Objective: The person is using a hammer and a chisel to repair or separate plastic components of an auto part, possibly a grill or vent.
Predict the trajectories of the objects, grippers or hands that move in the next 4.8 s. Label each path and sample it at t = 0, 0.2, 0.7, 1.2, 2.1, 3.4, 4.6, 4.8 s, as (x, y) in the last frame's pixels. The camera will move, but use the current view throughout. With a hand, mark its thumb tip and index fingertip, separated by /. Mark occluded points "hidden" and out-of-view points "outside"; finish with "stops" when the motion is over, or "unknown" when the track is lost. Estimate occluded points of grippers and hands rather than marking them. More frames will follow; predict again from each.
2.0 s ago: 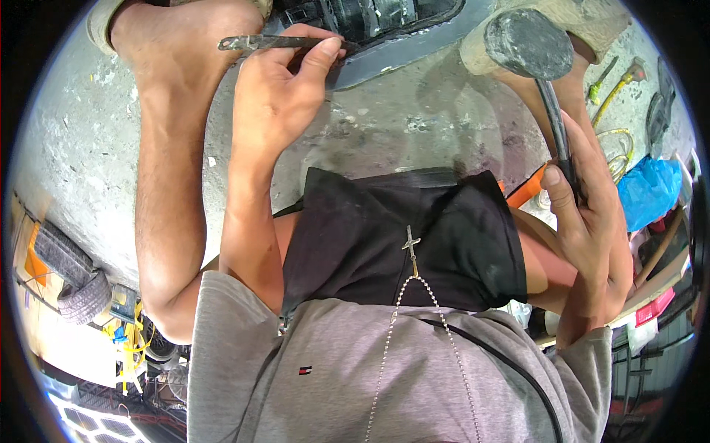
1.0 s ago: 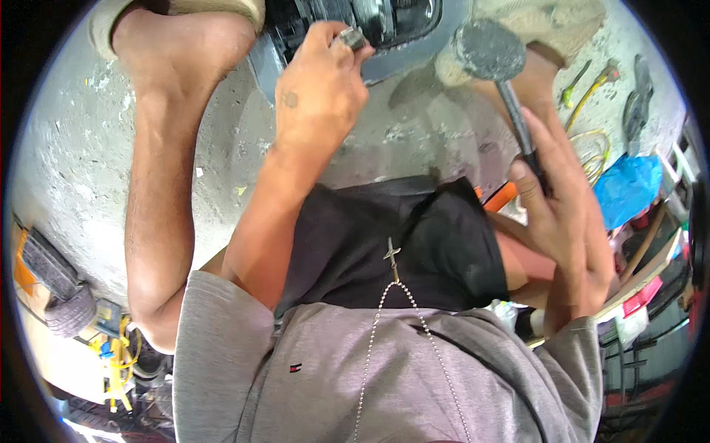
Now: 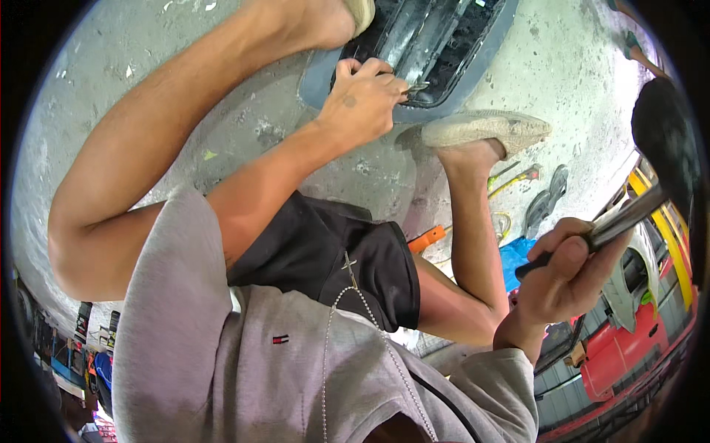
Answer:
black rubber mallet with metal handle: (652, 197) (471, 106) (445, 135) (462, 127) (472, 150) (468, 144) (473, 96) (660, 100)
flat metal chisel: (413, 89) (395, 93) (385, 82) (384, 93) (376, 63) (372, 64) (404, 76) (397, 79)
left hand: (388, 101)/(393, 100) (379, 100)/(382, 95) (386, 97)/(380, 94) (372, 86)/(367, 76) (388, 40)/(379, 40) (375, 83)/(375, 70) (395, 96)/(396, 89) (394, 91)/(390, 84)
right hand: (578, 225)/(619, 182) (481, 186)/(491, 131) (481, 203)/(476, 163) (471, 174)/(468, 157) (474, 164)/(471, 158) (469, 164)/(464, 160) (529, 155)/(550, 115) (618, 149)/(631, 108)

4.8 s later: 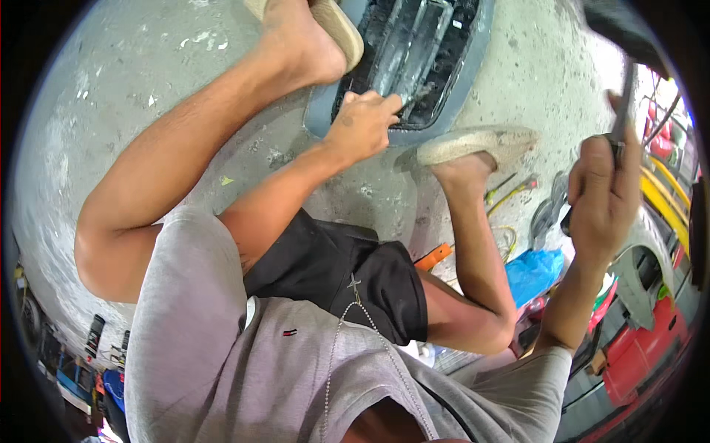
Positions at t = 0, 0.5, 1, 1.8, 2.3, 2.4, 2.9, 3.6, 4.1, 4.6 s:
black rubber mallet with metal handle: (628, 78) (488, 150) (488, 156) (489, 153) (489, 147) (483, 143) (416, 271) (396, 289) (411, 212) (473, 161)
flat metal chisel: (397, 109) (385, 93) (363, 100) (365, 173) (377, 173) (379, 167) (374, 151) (364, 153) (364, 126) (363, 94)
left hand: (395, 120)/(391, 114) (391, 110)/(389, 101) (380, 116)/(381, 111) (361, 160)/(372, 154) (368, 160)/(388, 142) (365, 164)/(386, 138) (370, 154)/(380, 136) (363, 155)/(382, 133) (374, 143)/(378, 129) (386, 122)/(382, 116)
right hand: (597, 138)/(604, 96) (485, 194)/(489, 172) (481, 177)/(478, 163) (481, 175)/(479, 160) (480, 173)/(481, 159) (478, 174)/(480, 158) (437, 254)/(436, 248) (440, 259)/(424, 266) (443, 227)/(437, 212) (471, 183)/(472, 171)

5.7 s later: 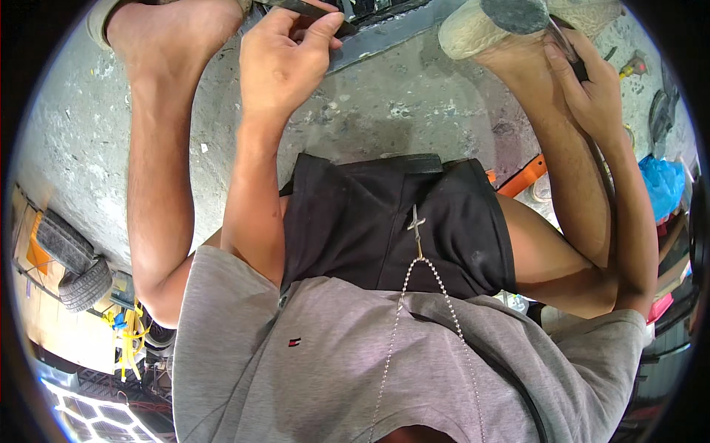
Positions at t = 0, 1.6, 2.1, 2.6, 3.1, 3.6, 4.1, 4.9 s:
black rubber mallet with metal handle: (546, 24) hidden hidden outside outside outside outside (536, 12)
flat metal chisel: (308, 8) outside outside outside outside (243, 18) (274, 23) (324, 31)
left hand: (331, 18)/(330, 21) (350, 19)/(344, 1) (372, 4)/outside (356, 12)/(350, 6) (346, 22)/(331, 25) (293, 30)/(293, 24) (324, 22)/(318, 26) (367, 24)/(362, 27)
right hand: (553, 52)/(552, 33) (570, 78)/outside unknown

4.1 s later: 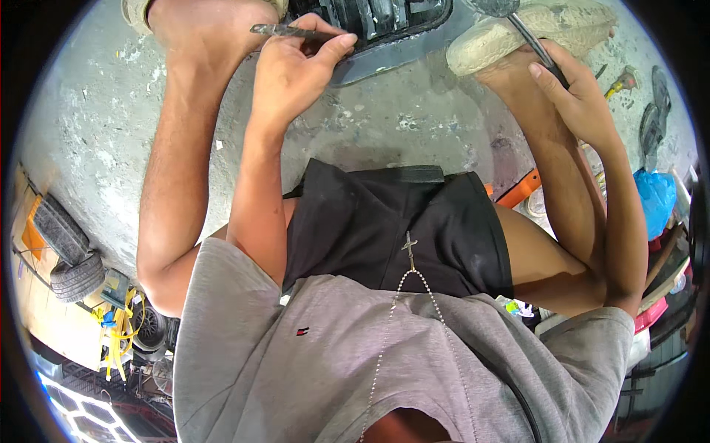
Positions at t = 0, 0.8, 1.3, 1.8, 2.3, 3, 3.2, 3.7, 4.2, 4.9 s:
black rubber mallet with metal handle: (514, 20) (530, 35) (536, 44) (539, 49) (545, 55) (547, 59) (547, 56) (543, 42) stops
flat metal chisel: (302, 33) (344, 46) (400, 58) (418, 78) (309, 33) (286, 37) (251, 33) (301, 45) (296, 47) (286, 50)
left hand: (347, 38)/(340, 41) (383, 43)/(378, 45) (404, 98)/(395, 46) (419, 118)/(419, 104) (363, 38)/(360, 38) (341, 28)/(337, 28) (295, 29)/(296, 22) (325, 51)/(317, 54) (316, 57)/(304, 60) (302, 57)/(288, 59)
right hand: (535, 69)/(525, 52) (535, 65)/(527, 50) (538, 67)/(536, 62) (533, 66)/(536, 66) (532, 67)/(533, 68) (533, 67)/(534, 69) (533, 67)/(534, 66) (538, 67)/(532, 54) stops

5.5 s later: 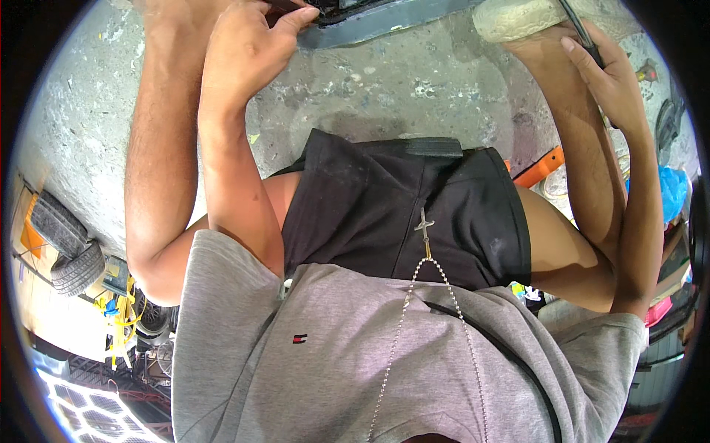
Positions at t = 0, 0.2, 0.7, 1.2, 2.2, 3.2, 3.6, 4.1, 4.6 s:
black rubber mallet with metal handle: (575, 20) (575, 21) (575, 22) (494, 2) hidden (504, 59) (362, 181) (325, 276) (322, 245)
flat metal chisel: (285, 6) (287, 3) (303, 6) outside outside (312, 86) (318, 90) stops
left hand: (306, 11)/(292, 14) (317, 12)/(303, 16) (318, 14)/(301, 18) (331, 11)/(320, 7) (338, 19)/(337, 2) (311, 65)/(315, 53) (309, 63)/(319, 53) (312, 63)/(317, 50) (322, 62)/(325, 53)
right hand: (568, 44)/(561, 28) (567, 43)/(559, 29) (567, 44)/(560, 30) (528, 86)/(511, 46) unknown

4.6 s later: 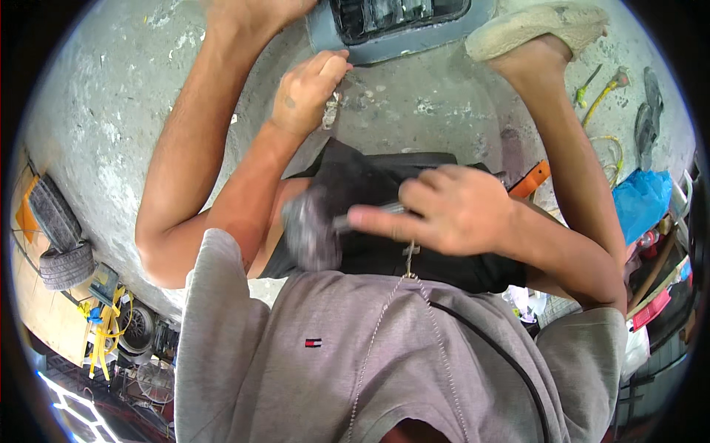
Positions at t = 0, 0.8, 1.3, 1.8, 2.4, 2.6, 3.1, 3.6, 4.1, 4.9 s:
black rubber mallet with metal handle: (337, 225) (407, 131) (480, 125) stops
flat metal chisel: (333, 102) (337, 97) (363, 122) (406, 109) (391, 111) (382, 108) (364, 112) (349, 107) (353, 53) (403, 72)
gray and black plastic car grille: (397, 17) (397, 17) (397, 17) (397, 17) (383, 39) (382, 41) (383, 42) (383, 42) (382, 40) (397, 11)
left hand: (339, 76)/(343, 68) (338, 76)/(340, 66) (352, 92)/(364, 80) (309, 46)/(287, 32) (315, 23)/(336, 24) (316, 24)/(339, 25) (316, 23)/(332, 26) (314, 31)/(327, 40) (316, 32)/(332, 38) (334, 65)/(317, 41)
right hand: (412, 221)/(357, 219) (460, 147)/(435, 126) (398, 105)/(397, 92) (386, 75)/(375, 80) (373, 68)/(361, 84) (364, 61)/(352, 80) (359, 64)/(346, 80) (348, 58)/(335, 71) (352, 56)/(354, 72) (405, 77)/(399, 69)

